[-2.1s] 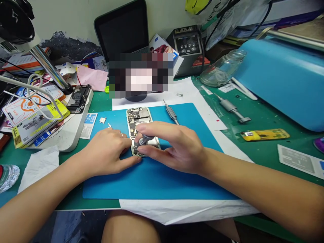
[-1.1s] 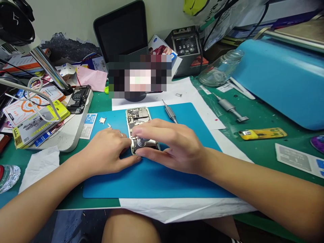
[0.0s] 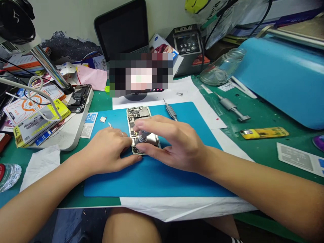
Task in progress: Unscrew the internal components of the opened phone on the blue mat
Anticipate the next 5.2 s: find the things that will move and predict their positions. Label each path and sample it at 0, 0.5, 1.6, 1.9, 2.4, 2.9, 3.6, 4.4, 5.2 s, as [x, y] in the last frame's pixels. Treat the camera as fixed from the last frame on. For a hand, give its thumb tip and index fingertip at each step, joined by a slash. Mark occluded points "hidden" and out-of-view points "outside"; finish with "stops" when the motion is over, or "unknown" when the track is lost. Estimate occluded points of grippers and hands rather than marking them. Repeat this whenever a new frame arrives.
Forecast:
light grey precision screwdriver: [142, 136] [142, 138] [142, 140] [141, 140] [141, 142] [141, 141] [147, 134] [152, 126] [184, 101]
left hand: [140, 154]/[127, 153] [139, 155]/[126, 154] [140, 155]/[128, 153] [140, 155]/[128, 153] [140, 154]/[130, 152] [140, 154]/[128, 153] [129, 150]/[126, 150] [137, 144]/[135, 146] [116, 128]/[116, 135]
right hand: [139, 146]/[134, 132] [142, 145]/[134, 128] [139, 147]/[132, 133] [139, 147]/[134, 135] [143, 145]/[132, 134] [139, 147]/[131, 133] [146, 141]/[140, 119] [151, 133]/[155, 107] [178, 99]/[169, 87]

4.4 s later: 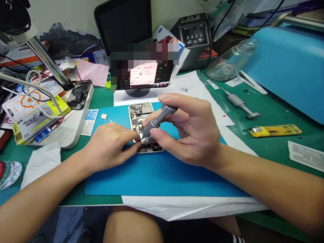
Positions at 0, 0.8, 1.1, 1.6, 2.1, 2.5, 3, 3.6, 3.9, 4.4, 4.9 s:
light grey precision screwdriver: [156, 122] [189, 97] [179, 99] [185, 109] [195, 80] [194, 85] [184, 104] hidden hidden hidden hidden
dark grey precision screwdriver: [175, 111] [175, 111] [175, 111] [175, 111] [175, 111] [175, 111] [175, 111] [171, 112] [175, 93] [159, 115] [166, 109]
left hand: [139, 142]/[137, 144] [117, 125]/[118, 133] [124, 133]/[122, 139] [126, 133]/[123, 141] [130, 135]/[126, 143] [131, 134]/[127, 141] [131, 134]/[128, 142] [132, 134]/[129, 141] [130, 129]/[128, 135] [131, 124]/[133, 128] [142, 138]/[135, 147]
right hand: [154, 130]/[161, 101] [182, 94]/[173, 81] [168, 100]/[168, 79] [178, 103]/[171, 95] [186, 86]/[193, 68] [186, 87]/[198, 84] [185, 103]/[187, 105] [167, 111]/[179, 117] [170, 102]/[179, 105] [158, 120]/[149, 119] [158, 122]/[164, 78]

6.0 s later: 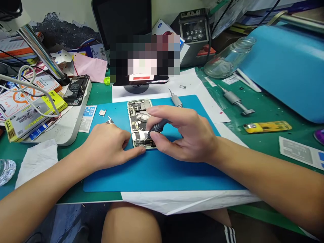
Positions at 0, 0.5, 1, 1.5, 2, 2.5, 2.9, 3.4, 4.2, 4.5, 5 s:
dark grey precision screwdriver: [157, 127] [157, 127] [159, 132] [158, 133] [162, 124] [157, 127] [159, 127] [158, 127] [169, 107] [176, 101] [177, 103]
left hand: [144, 148]/[118, 151] [146, 152]/[114, 146] [145, 151]/[132, 126] [145, 152]/[137, 111] [145, 150]/[139, 113] [145, 151]/[139, 114] [145, 151]/[139, 114] [145, 152]/[140, 113] [139, 133]/[138, 131] [130, 124]/[128, 125] [125, 115]/[125, 120]
right hand: [153, 133]/[144, 113] [151, 131]/[140, 123] [154, 132]/[138, 121] [157, 129]/[139, 114] [148, 134]/[138, 119] [152, 131]/[139, 119] [150, 132]/[137, 118] [153, 131]/[139, 118] [155, 120]/[159, 87] [159, 114]/[171, 79] [161, 113]/[171, 78]

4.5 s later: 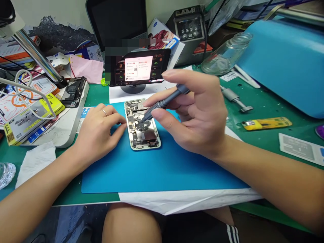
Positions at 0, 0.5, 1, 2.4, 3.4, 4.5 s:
dark grey precision screwdriver: [160, 105] [160, 106] [145, 126] [134, 131] [133, 133] [136, 131]
left hand: [127, 125]/[125, 126] [121, 117]/[122, 121] [139, 150]/[113, 151] [140, 151]/[115, 153] [138, 148]/[116, 152] [139, 148]/[114, 155]
right hand: [153, 115]/[160, 81] [155, 114]/[159, 80] [142, 133]/[133, 109] [136, 135]/[109, 125] [133, 139]/[115, 124] [140, 134]/[121, 117]

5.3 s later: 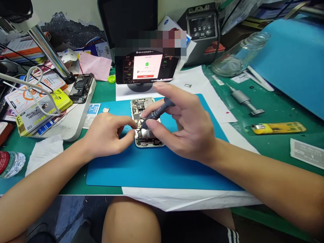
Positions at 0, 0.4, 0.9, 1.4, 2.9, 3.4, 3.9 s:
light grey precision screwdriver: hidden hidden hidden hidden [180, 82] [149, 113] [162, 111]
dark grey precision screwdriver: [156, 113] [160, 110] [164, 107] [177, 98] [186, 116] stops
left hand: [132, 131]/[136, 133] [134, 130]/[134, 133] [135, 127]/[133, 130] [125, 120]/[115, 128] [128, 117]/[128, 125] [132, 118]/[138, 111] [137, 124]/[139, 126]
right hand: [150, 123]/[152, 86] [154, 118]/[162, 79] [157, 116]/[165, 76] [169, 99]/[160, 79] [178, 92]/[174, 61] [156, 126]/[136, 115] [158, 117]/[160, 97]

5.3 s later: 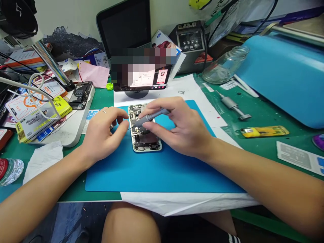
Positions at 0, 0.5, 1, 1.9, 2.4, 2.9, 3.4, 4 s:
light grey precision screwdriver: [147, 119] [164, 109] [164, 109] [163, 110] [164, 110] [163, 111] [163, 118] [151, 129]
left hand: [127, 121]/[129, 122] [136, 129]/[136, 128] [136, 129]/[135, 129] [135, 129]/[135, 130] [135, 129]/[136, 130] [134, 130]/[136, 129] [137, 140]/[127, 145] [138, 141]/[127, 146]
right hand: [146, 126]/[147, 112] [157, 118]/[168, 81] [155, 119]/[166, 82] [154, 120]/[164, 83] [154, 120]/[164, 85] [154, 121]/[166, 83] [154, 127]/[162, 94] [146, 139]/[140, 115]

